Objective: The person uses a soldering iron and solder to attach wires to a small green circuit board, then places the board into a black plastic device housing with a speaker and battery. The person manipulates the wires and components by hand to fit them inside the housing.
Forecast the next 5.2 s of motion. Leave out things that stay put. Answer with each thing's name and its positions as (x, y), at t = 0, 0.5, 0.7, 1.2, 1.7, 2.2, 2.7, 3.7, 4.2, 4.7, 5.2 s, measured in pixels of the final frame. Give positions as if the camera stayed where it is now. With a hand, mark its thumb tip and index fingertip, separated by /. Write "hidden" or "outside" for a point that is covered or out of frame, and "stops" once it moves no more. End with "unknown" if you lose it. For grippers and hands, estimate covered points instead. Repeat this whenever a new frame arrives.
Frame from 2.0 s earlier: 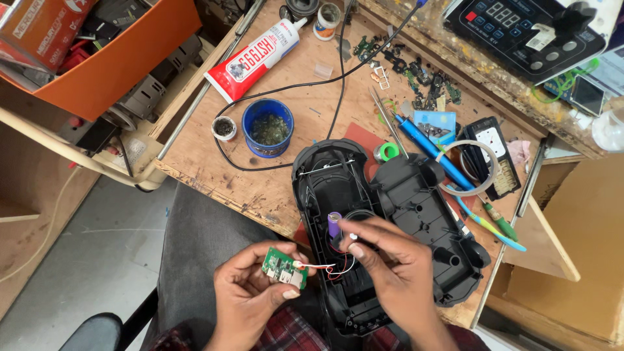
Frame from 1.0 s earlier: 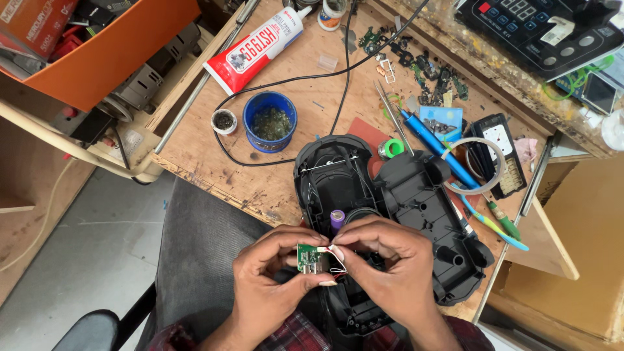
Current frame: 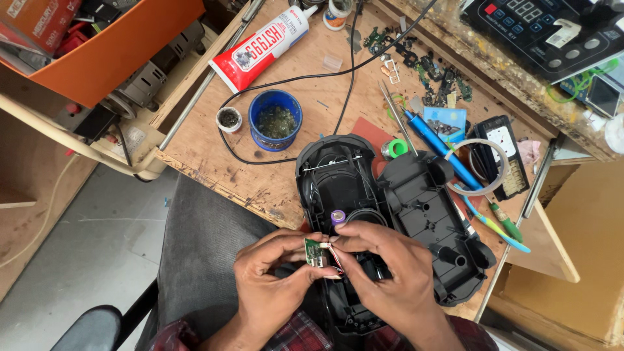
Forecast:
small green circuit board: (316, 253) (318, 250) (315, 249) (328, 275) (345, 296) (352, 278) (353, 289) (342, 284) (345, 286) (350, 277) (355, 281)
left hand: (328, 263)/(318, 240) (324, 259)/(319, 240) (328, 263)/(319, 236) (321, 273)/(340, 255) (330, 279)/(333, 264) (336, 280)/(329, 260) (340, 297)/(337, 267) (347, 305)/(328, 251) (349, 311)/(334, 266) (339, 284)/(333, 265) (339, 283)/(332, 272)
right hand: (338, 250)/(346, 223) (335, 251)/(345, 235) (347, 255)/(352, 235) (373, 272)/(375, 253) (343, 317)/(358, 279) (378, 289)/(373, 277) (376, 309)/(379, 288) (352, 315)/(385, 267) (369, 289)/(366, 274) (382, 268)/(370, 263) (381, 278)/(368, 268)

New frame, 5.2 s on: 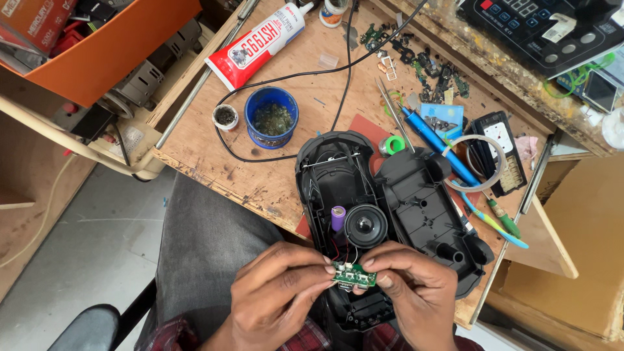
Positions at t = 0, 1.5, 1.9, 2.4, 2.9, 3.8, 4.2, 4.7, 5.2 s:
small green circuit board: (353, 277) (334, 255) (310, 232) (291, 236) (293, 239) (304, 243) (290, 231) (287, 223) (276, 211)
black toy car base with wheels: (433, 223) (433, 223) (433, 223) (433, 223) (425, 234) (423, 249) (399, 232) (412, 236) (448, 249)
left hand: (337, 279)/(330, 267) (317, 263)/(307, 243) (295, 245)/(296, 222) (285, 247)/(289, 232) (287, 249)/(291, 232) (296, 255)/(302, 239) (280, 246)/(286, 230) (273, 235)/(282, 222) (267, 230)/(269, 204)
right hand: (379, 274)/(366, 264) (395, 257)/(390, 235) (411, 242)/(412, 224) (503, 251)/(512, 241) (451, 270)/(472, 236) (415, 297)/(443, 280) (379, 304)/(405, 258) (384, 302)/(428, 245) (412, 312)/(470, 269)

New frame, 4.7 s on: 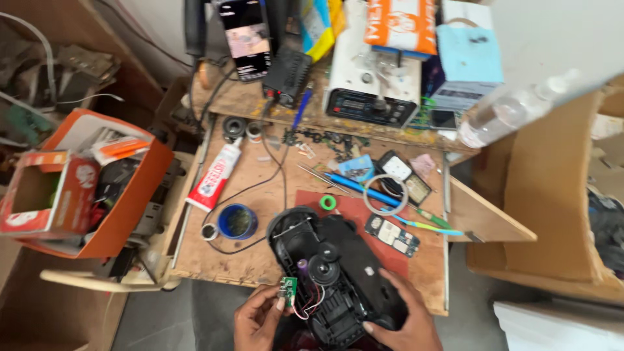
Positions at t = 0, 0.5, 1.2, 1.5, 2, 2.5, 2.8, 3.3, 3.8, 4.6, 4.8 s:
small green circuit board: (288, 290) (276, 284) (300, 310) (293, 307) (288, 287) (306, 267) (268, 272) (270, 286) (275, 287) stops
purple cylindrical battery: (302, 267) (302, 267) (302, 267) (332, 276) (321, 272) (314, 264) (285, 262) (290, 270) stops
small round speaker: (324, 270) (324, 270) (333, 278) (352, 286) (338, 286) (334, 282) (337, 281) (325, 280) (322, 280) stops
black toy car base with wheels: (361, 271) (398, 268) (391, 266) stops
left hand: (281, 301)/(284, 290) (273, 300)/(270, 282) (299, 323)/(297, 309) (292, 318)/(293, 307) (308, 282)/(303, 272) (322, 268)/(314, 262) (291, 262)/(286, 260) (294, 270)/(288, 262) stops
right hand: (367, 323)/(382, 270) (397, 323)/(422, 276) (342, 292)/(323, 257) (349, 301)/(347, 265) (334, 300)/(332, 263) (333, 301)/(331, 260) (339, 300)/(335, 264) (334, 297)/(322, 260) (332, 297)/(328, 269) (327, 294)/(323, 265) (328, 297)/(320, 269)

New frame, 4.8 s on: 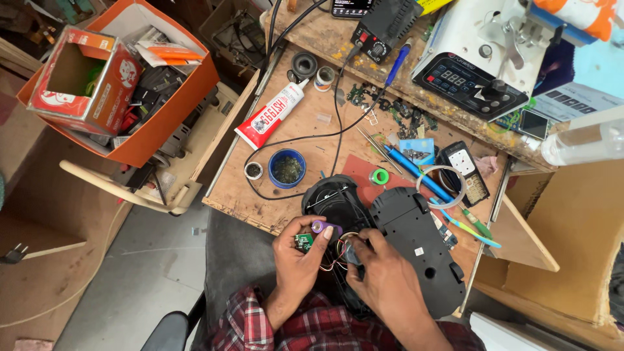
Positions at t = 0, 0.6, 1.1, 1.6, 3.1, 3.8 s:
small green circuit board: (303, 243) (302, 238) (308, 246) (303, 248) (314, 250) (376, 272)
purple cylindrical battery: (327, 229) (327, 230) (346, 234) (348, 227) stops
left hand: (328, 229)/(324, 220) (328, 228)/(325, 222) (335, 239)/(333, 224) (321, 260)/(314, 228) (325, 258)/(327, 234) (360, 285)/(372, 238)
right hand: (353, 267)/(351, 237) (382, 252)/(386, 229) (347, 251)/(348, 225) (351, 232)/(352, 215) (397, 225)/(383, 209) (372, 287)/(383, 252)

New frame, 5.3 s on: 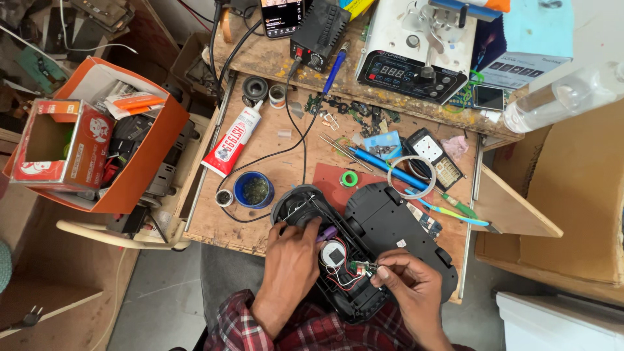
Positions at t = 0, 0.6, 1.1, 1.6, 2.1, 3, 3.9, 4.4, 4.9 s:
small green circuit board: (364, 269) (361, 270) (359, 268) (356, 270) (356, 273) (355, 272) (358, 274) (389, 252) (374, 234)
purple cylindrical battery: (327, 234) (322, 238) (320, 237) (321, 238) (330, 240) (326, 238) (321, 240) (305, 231) (303, 228)
left hand: (318, 244)/(317, 219) (313, 251)/(312, 222) (312, 251)/(311, 229) (311, 253)/(315, 231) (308, 253)/(317, 240) (305, 251)/(312, 242) (302, 252)/(309, 240) (296, 248)/(295, 230) (305, 238)/(297, 225)
right hand: (382, 270)/(380, 264) (381, 269)/(379, 263) (376, 265)/(374, 258) (373, 268)/(372, 259) (372, 269)/(370, 262) (372, 270)/(370, 262) (376, 272)/(374, 263) (409, 261)/(407, 254) (391, 242)/(391, 237)

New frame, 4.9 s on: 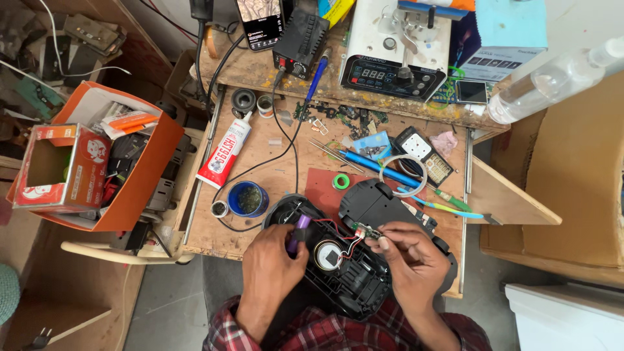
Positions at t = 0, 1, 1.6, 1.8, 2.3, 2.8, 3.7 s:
small green circuit board: (368, 232) (390, 266) (385, 279) (383, 283) (409, 279) (405, 276) (400, 279)
purple cylindrical battery: (298, 232) (312, 244) (312, 246) (308, 242) (340, 274) (361, 277) (350, 266)
left hand: (302, 242)/(293, 230) (311, 257)/(305, 239) (300, 254)/(310, 233) (298, 249)/(305, 232) (338, 283)/(332, 271) (361, 292)/(350, 288) (350, 282)/(341, 283)
right hand: (385, 239)/(384, 234) (407, 277)/(407, 263) (393, 291)/(391, 265) (388, 297)/(391, 267) (409, 290)/(421, 265) (406, 288)/(416, 263) (405, 290)/(412, 268)

